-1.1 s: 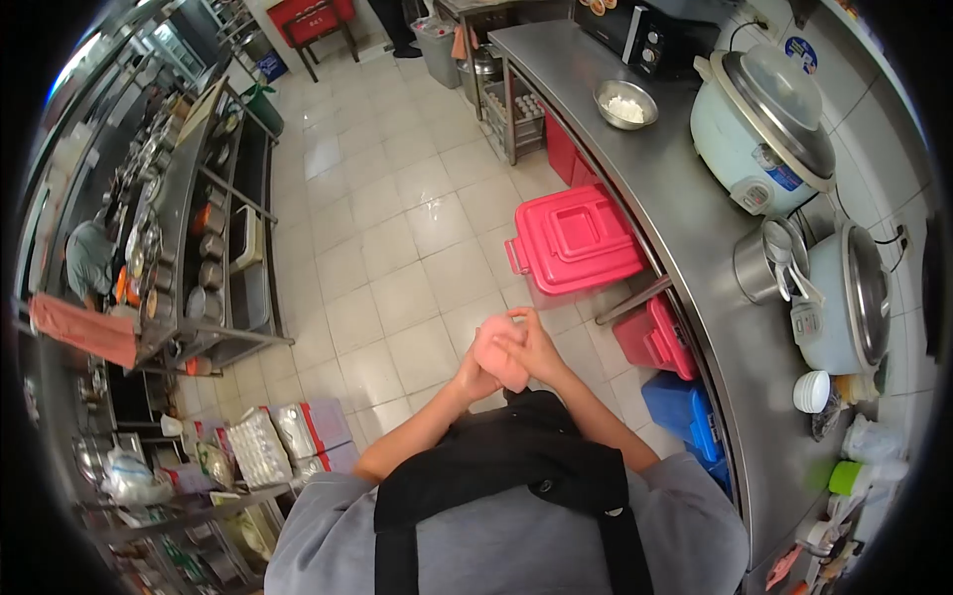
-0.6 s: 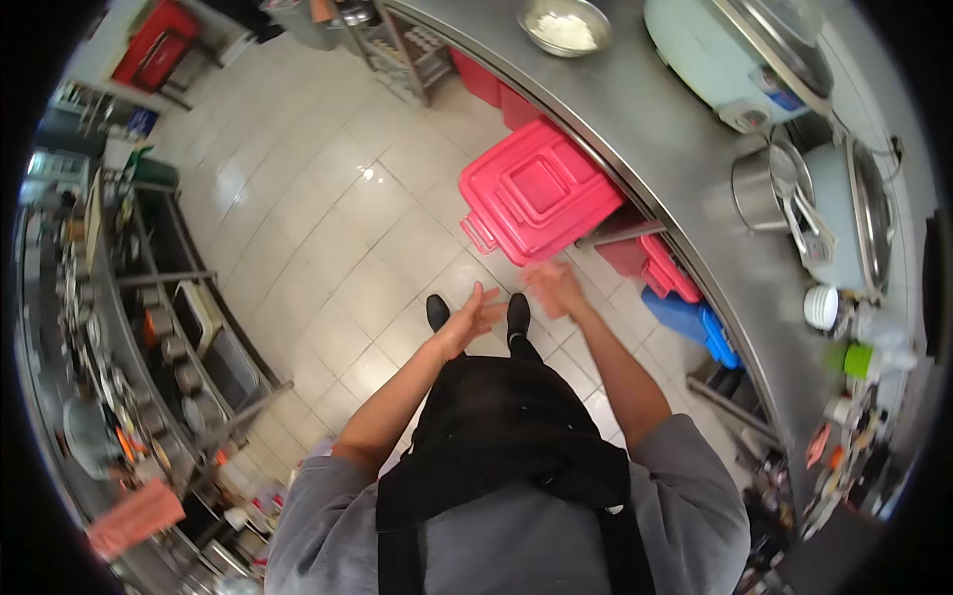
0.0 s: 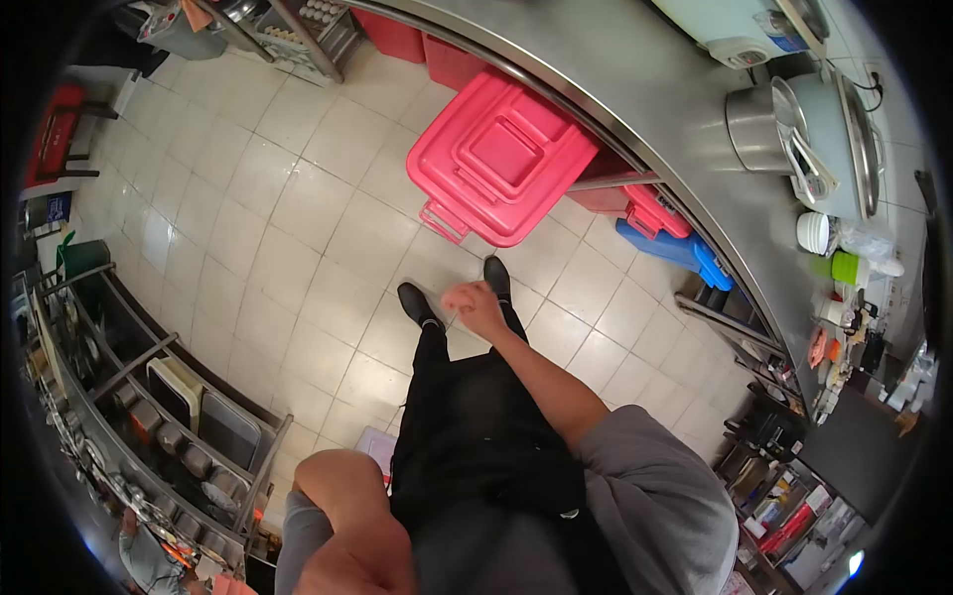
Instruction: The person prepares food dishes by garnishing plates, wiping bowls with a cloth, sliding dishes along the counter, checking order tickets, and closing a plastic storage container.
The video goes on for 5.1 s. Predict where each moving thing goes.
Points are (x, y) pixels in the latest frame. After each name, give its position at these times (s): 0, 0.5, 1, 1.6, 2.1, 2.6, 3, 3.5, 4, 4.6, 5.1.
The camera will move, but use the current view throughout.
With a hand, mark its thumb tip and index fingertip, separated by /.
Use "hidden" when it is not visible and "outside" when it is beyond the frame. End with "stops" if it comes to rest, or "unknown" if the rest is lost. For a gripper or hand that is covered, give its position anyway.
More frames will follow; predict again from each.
pink cleaning cloth: (460, 300) (461, 310) (527, 243) (522, 275) (521, 329) (509, 220) (494, 227) (589, 271) (531, 236) (450, 278) (470, 262)
pink lidded plastic storage container: (500, 155) (500, 155) (500, 155) (498, 175) (471, 247) stops
left hand: outside (303, 488)/(321, 481) (424, 177)/(419, 180) (419, 218)/(420, 218) (433, 307)/(394, 302) (472, 302)/(422, 303) (475, 304)/(422, 295) (475, 307)/(420, 297) (473, 313)/(422, 297) stops
right hand: (465, 297)/(456, 291) (461, 294)/(462, 286) (538, 216)/(530, 209) (534, 246)/(525, 240) (514, 325)/(503, 314) (489, 227)/(507, 204) (501, 239)/(487, 225) (580, 272)/(588, 259) (528, 238)/(530, 234) (453, 290)/(442, 279) (471, 294)/(469, 286)

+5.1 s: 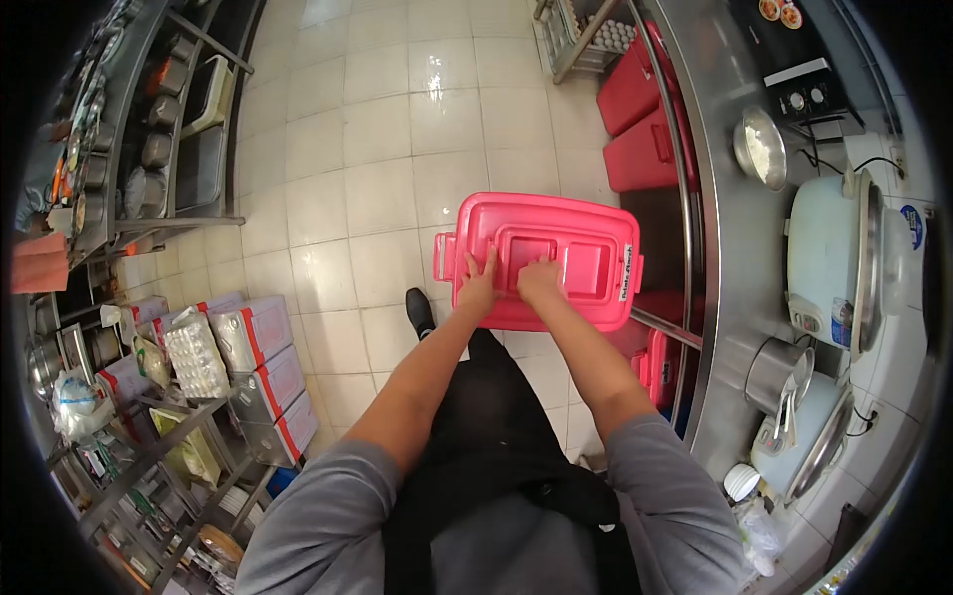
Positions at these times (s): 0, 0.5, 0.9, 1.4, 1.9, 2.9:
pink cleaning cloth: (542, 263) (550, 264) (570, 206) (598, 222) (419, 250) (476, 209)
left hand: (499, 296)/(489, 246) (418, 356)/(414, 341) (485, 353)/(485, 320) (515, 338)/(533, 309) (509, 337)/(520, 301) (512, 344)/(519, 305)
right hand: (520, 282)/(521, 277) (542, 252)/(534, 247) (555, 204)/(560, 203) (593, 226)/(588, 222) (420, 248)/(416, 242) (476, 211)/(475, 208)

